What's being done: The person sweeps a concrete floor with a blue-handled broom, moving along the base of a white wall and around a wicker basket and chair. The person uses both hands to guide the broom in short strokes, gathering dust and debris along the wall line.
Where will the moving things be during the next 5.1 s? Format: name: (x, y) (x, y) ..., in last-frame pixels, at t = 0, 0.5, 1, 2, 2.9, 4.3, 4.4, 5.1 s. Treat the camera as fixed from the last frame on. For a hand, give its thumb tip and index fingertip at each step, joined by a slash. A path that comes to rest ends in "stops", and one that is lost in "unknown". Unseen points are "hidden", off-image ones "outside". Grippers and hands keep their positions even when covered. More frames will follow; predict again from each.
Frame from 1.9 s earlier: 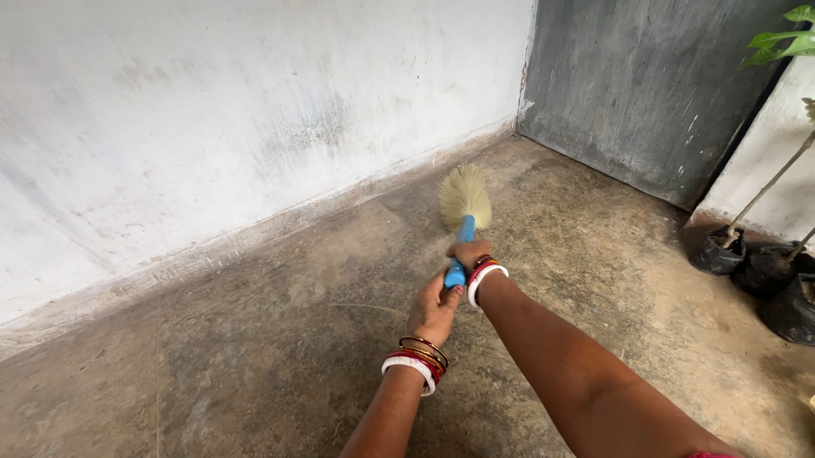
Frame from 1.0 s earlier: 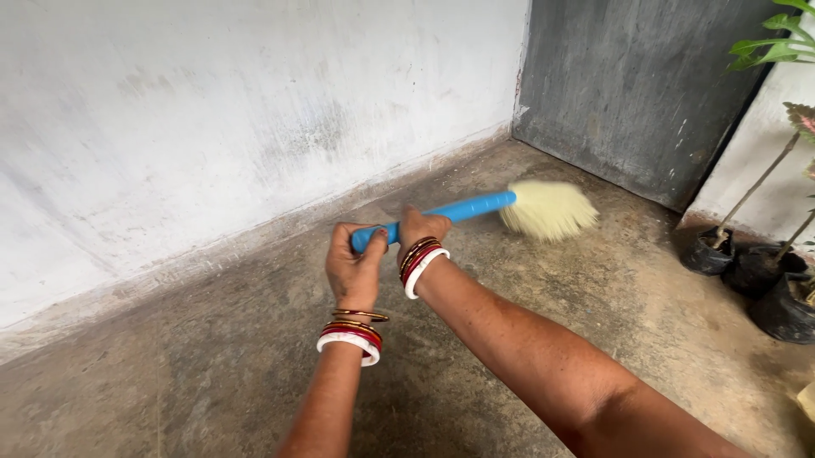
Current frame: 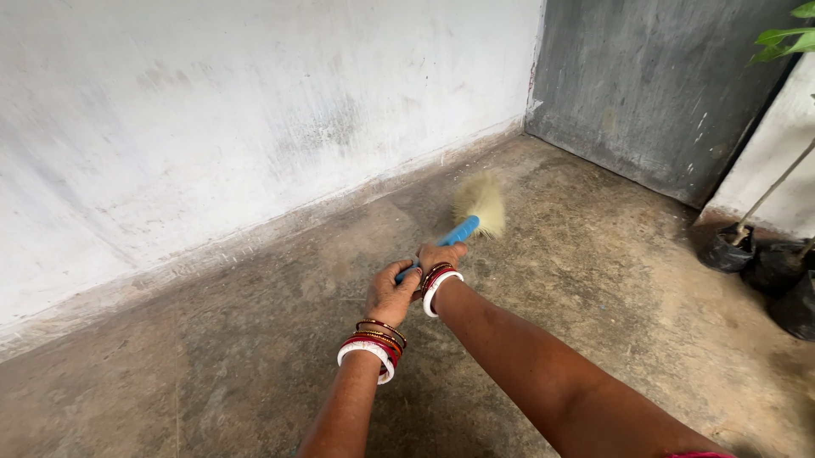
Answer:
blue-handled broom: (466, 228) (482, 242) (493, 248) (470, 232) (474, 264) (405, 241) (410, 237) (520, 269)
left hand: (417, 270)/(413, 263) (376, 261)/(376, 261) (392, 267)/(395, 269) (251, 215)/(254, 231) (352, 299)/(350, 289) (365, 310)/(362, 292) (377, 303)/(370, 286) (379, 282)/(369, 287)
right hand: (421, 255)/(457, 246) (437, 265)/(431, 254) (430, 285)/(430, 261) (337, 246)/(328, 232) (391, 301)/(386, 292) (378, 299)/(367, 286) (385, 292)/(377, 280) (428, 291)/(432, 284)

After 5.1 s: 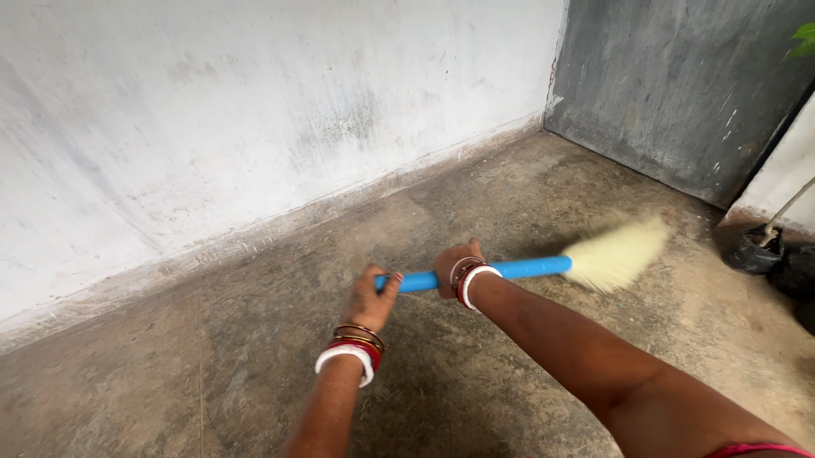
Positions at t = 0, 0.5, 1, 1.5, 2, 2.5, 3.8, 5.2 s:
blue-handled broom: (544, 266) (538, 269) (440, 222) (431, 233) (480, 234) (493, 242) (380, 270) (170, 390)
left hand: (400, 276)/(389, 281) (246, 219)/(254, 232) (389, 268)/(379, 257) (413, 275)/(400, 252) (494, 257)/(480, 222) (519, 275)/(534, 243) (451, 318)/(447, 288) (305, 405)/(302, 354)
right hand: (448, 286)/(452, 279) (360, 270)/(350, 259) (400, 251)/(400, 233) (422, 227)/(425, 228) (488, 236)/(482, 228) (550, 279)/(551, 280) (473, 332)/(460, 313) (332, 407)/(301, 367)

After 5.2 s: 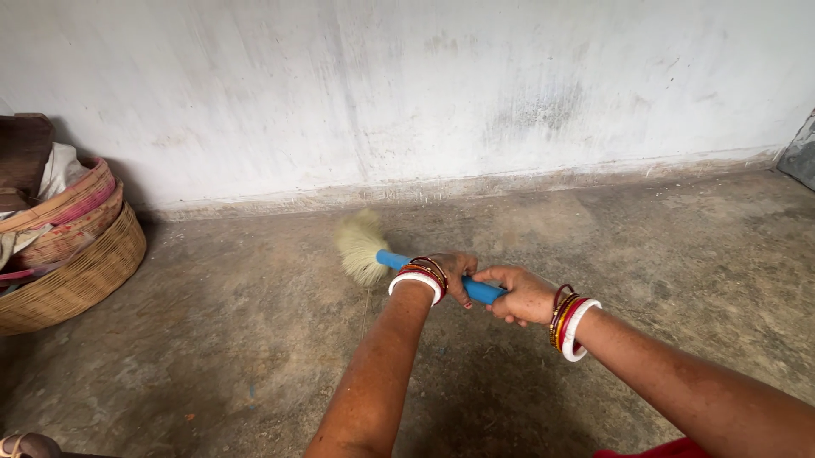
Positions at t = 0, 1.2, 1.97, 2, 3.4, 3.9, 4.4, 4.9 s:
blue-handled broom: (391, 260) (450, 250) (371, 253) (368, 254) (304, 273) (362, 248) (325, 269) (271, 285)
left hand: (466, 310)/(469, 277) (468, 300)/(473, 272) (391, 293)/(405, 284) (389, 294)/(401, 286) (391, 313)/(394, 289) (405, 286)/(417, 270) (364, 313)/(374, 285) (319, 321)/(327, 299)
right hand: (494, 314)/(476, 281) (485, 327)/(488, 292) (407, 324)/(400, 302) (405, 325)/(397, 305) (458, 320)/(443, 299) (439, 306)/(434, 290) (385, 319)/(382, 306) (343, 332)/(337, 322)

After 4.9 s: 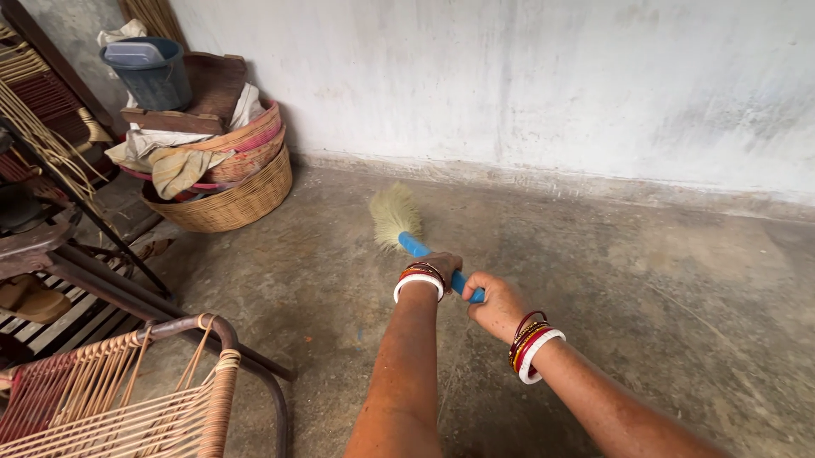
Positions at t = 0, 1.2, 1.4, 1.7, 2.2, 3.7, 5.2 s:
blue-handled broom: (411, 244) (395, 238) (428, 221) (474, 224) (449, 231) (346, 240) (341, 219)
left hand: (444, 290)/(455, 272) (503, 293)/(504, 274) (520, 281)/(526, 265) (531, 277)/(541, 267) (489, 268)/(506, 259) (463, 272)/(458, 254) (399, 254)/(388, 229)
right hand: (472, 308)/(469, 297) (587, 314)/(575, 296) (595, 309)/(584, 290) (579, 306)/(577, 287) (526, 292)/(524, 279) (529, 269)/(524, 258) (401, 248)/(399, 237)

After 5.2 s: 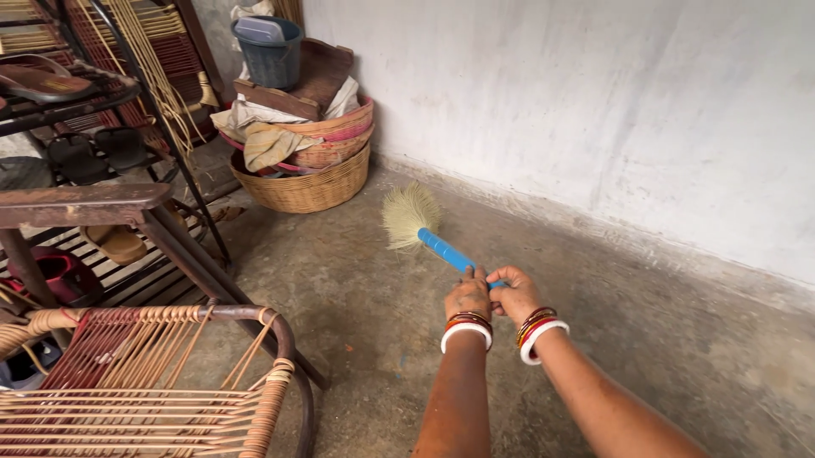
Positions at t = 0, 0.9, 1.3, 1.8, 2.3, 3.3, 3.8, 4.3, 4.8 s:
blue-handled broom: (432, 242) (392, 253) (401, 287) (425, 332) (500, 300) (559, 350) (458, 359) (412, 357) (507, 316)
left hand: (485, 296)/(479, 266) (477, 285)/(478, 243) (490, 306)/(496, 275) (537, 373)/(547, 350) (624, 389)/(641, 373) (613, 436)/(635, 430) (541, 435)/(563, 421) (539, 446)/(559, 423) (571, 397)/(597, 383)
right hand: (489, 291)/(490, 278) (524, 287)/(519, 284) (581, 326)/(574, 322) (647, 406)/(620, 364) outside/(801, 446) outside outside outside outside

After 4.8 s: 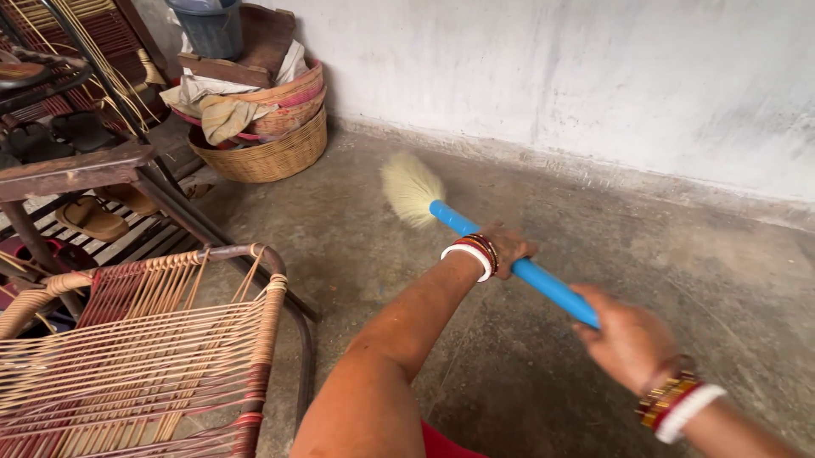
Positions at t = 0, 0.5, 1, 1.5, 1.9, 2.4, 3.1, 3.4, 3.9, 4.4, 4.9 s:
blue-handled broom: (448, 216) (407, 234) (352, 253) (378, 241) (476, 201) (551, 229) (497, 232) (467, 234) (436, 235) (525, 199) (556, 222)
left hand: (506, 274)/(526, 260) (451, 274)/(468, 265) (428, 280)/(442, 265) (457, 273)/(464, 257) (538, 250)/(549, 241) (581, 272)/(596, 267) (520, 277)/(535, 272) (499, 284)/(509, 273) (495, 282)/(497, 261) (570, 254)/(579, 243) (580, 261)/(599, 261)
right hand: (574, 328)/(570, 291) (509, 308)/(499, 282) (476, 301)/(460, 275) (548, 286)/(533, 254) (624, 292)/(616, 258) (645, 310)/(641, 282) (587, 306)/(582, 284) (567, 304)/(557, 281) (567, 293)/(555, 266) (639, 287)/(636, 260) (632, 291)/(640, 271)

